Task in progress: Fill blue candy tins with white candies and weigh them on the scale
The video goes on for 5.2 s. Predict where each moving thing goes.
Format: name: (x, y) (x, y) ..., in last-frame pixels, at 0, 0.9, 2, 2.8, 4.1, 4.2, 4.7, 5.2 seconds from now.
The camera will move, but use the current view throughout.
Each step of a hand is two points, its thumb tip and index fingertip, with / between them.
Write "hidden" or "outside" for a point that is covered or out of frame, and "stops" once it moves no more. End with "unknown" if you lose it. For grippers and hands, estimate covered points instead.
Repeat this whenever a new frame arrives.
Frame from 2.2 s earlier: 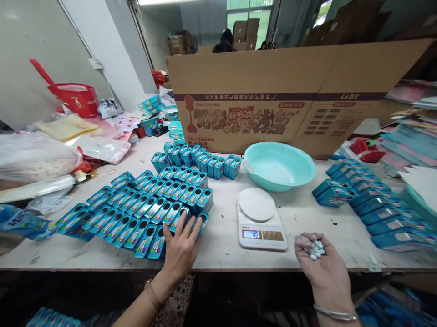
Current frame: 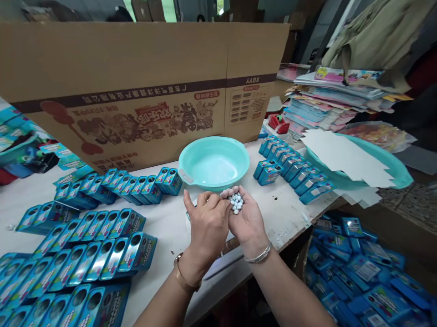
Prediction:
blue candy tin: hidden (226, 201) (279, 179) stops
blue candy tin: (104, 305) hidden hidden (148, 290) (199, 211) (199, 211) (209, 211) (241, 216)
handful of white candies: (236, 203) (293, 226) hidden (275, 241) (255, 210) (253, 205) (247, 211) (245, 216)
left hand: (229, 204)/(230, 207) (227, 202)/(229, 179) (109, 295)/(85, 269) (143, 300)/(128, 272) (197, 219)/(176, 194) (198, 218)/(181, 193) (207, 215)/(209, 204) (224, 222)/(232, 220)
right hand: (235, 187)/(237, 191) (295, 215)/(302, 216) unknown

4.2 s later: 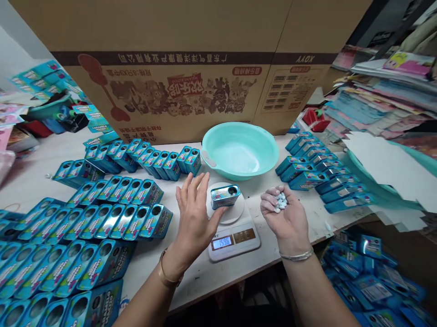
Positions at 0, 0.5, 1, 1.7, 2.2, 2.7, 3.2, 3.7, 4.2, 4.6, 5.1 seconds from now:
blue candy tin: (225, 196) (233, 199) (269, 211) (257, 199) (227, 199) (224, 201) (223, 199) (263, 206) (264, 209) (224, 197) (224, 198)
handful of white candies: (281, 202) (269, 207) (267, 212) (275, 215) (284, 219) (279, 217) (277, 215) (270, 211) (279, 216) (287, 220) (290, 222)
left hand: (221, 203)/(209, 175) (230, 203)/(233, 191) (249, 213)/(257, 213) (250, 207)/(249, 193) (226, 209)/(204, 174) (204, 207)/(184, 180) (220, 207)/(205, 180) (248, 213)/(253, 204) (251, 213)/(252, 207) (226, 205)/(215, 185) (224, 204)/(185, 167)
right hand: (279, 187)/(283, 192) (272, 194)/(274, 199) (269, 199)/(275, 203) (278, 203)/(284, 207) (287, 208)/(292, 209) (283, 206)/(286, 205) (280, 204)/(284, 204) (272, 201)/(276, 204) unknown

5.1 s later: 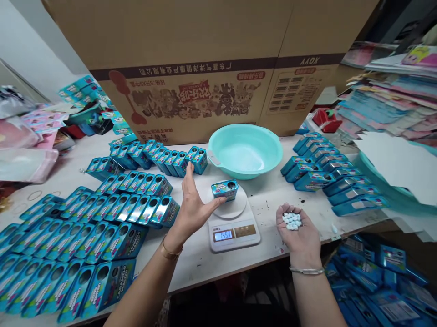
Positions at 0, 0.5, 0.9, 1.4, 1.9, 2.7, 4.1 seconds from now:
blue candy tin: (224, 191) (225, 191) (257, 189) (329, 184) (318, 187) stops
blue candy tin: (126, 241) (126, 241) hidden hidden hidden (207, 199) (225, 190)
handful of white candies: (292, 221) (297, 223) (321, 233) (371, 260) (300, 226) (293, 234) (272, 191)
left hand: (224, 197)/(191, 162) (230, 199)/(215, 168) (258, 194)/(257, 184) (315, 193)/(322, 169) (158, 228)/(130, 210) (203, 206)/(203, 188) (231, 200)/(214, 172)
right hand: (296, 214)/(300, 211) (302, 216)/(307, 214) (328, 225)/(335, 226) (375, 253)/(390, 253) (295, 224)/(300, 218) (295, 224)/(301, 222) (271, 177)/(274, 182)

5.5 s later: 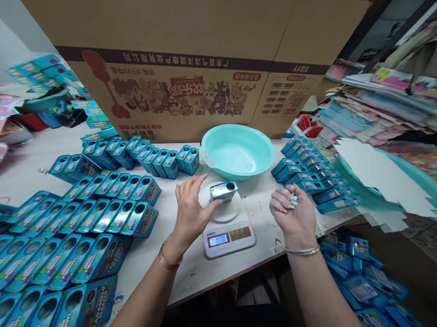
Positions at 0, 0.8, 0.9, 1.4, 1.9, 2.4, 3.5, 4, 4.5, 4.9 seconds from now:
blue candy tin: (223, 192) (222, 191) (223, 191) (267, 210) (239, 193) (223, 195) (251, 197) (316, 194) (309, 197) (309, 197)
blue candy tin: (104, 257) (104, 257) (104, 257) (104, 257) (104, 257) (104, 257) (104, 257) (104, 257) (104, 257) (112, 253)
handful of white candies: (293, 201) (289, 225) (285, 223) (268, 214) (276, 218) (277, 218) (299, 228) (340, 251) (288, 230) (280, 238)
left hand: (219, 199)/(208, 177) (222, 198)/(212, 183) (225, 197)/(218, 187) (261, 215)/(270, 199) (237, 199)/(231, 187) (221, 206)/(181, 178) (248, 204)/(243, 189) (305, 208)/(297, 181) (114, 263)/(73, 248) (103, 277)/(117, 253)
right hand: (288, 185)/(295, 193) (289, 212)/(295, 218) unknown

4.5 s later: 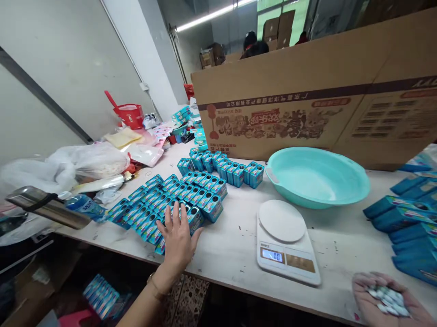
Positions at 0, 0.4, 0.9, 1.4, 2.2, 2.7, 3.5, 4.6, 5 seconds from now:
blue candy tin: (193, 218) (197, 220) (252, 220) (290, 212) (287, 211) (294, 208) (287, 213) (289, 210) (290, 209)
handful of white candies: (389, 301) (364, 293) (374, 298) (402, 315) (373, 259) (313, 198) (401, 273) (322, 198) (313, 194)
left hand: (199, 224)/(187, 205) (191, 231)/(199, 221) (242, 226)/(238, 201) (275, 215)/(246, 180) (286, 223)/(263, 190) (301, 215)/(302, 201) (268, 221)/(258, 198) (295, 218)/(290, 197) (296, 216)/(290, 195)
right hand: (384, 289)/(403, 284) (360, 284)/(375, 276) (376, 283)/(388, 288) (402, 296)/(415, 302) (370, 239)/(378, 248) (323, 177)/(315, 187) (398, 251)/(418, 267) (328, 176)/(324, 187) (319, 175)/(316, 185)

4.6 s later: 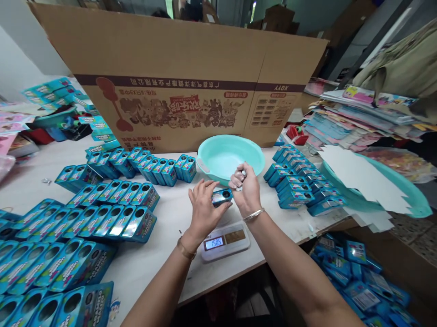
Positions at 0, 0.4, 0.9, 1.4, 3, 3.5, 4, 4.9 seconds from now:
blue candy tin: (221, 196) (222, 195) (218, 200) (219, 199) hidden (298, 207) stops
blue candy tin: (83, 307) (83, 307) (83, 307) (83, 307) (92, 312) (188, 226) (216, 202) (215, 203)
handful of white candies: (242, 179) (236, 177) (273, 181) (306, 250) hidden (278, 245) (283, 243) (270, 213)
left hand: (227, 202)/(220, 184) (227, 200)/(220, 182) (220, 208)/(206, 182) (218, 204)/(208, 180) (95, 324)/(96, 298) (192, 231)/(170, 207) (189, 222)/(149, 204) (212, 214)/(192, 189)
right hand: (243, 159)/(241, 169) (237, 159)/(236, 169) (268, 170)/(274, 178) (300, 241)/(306, 247) unknown

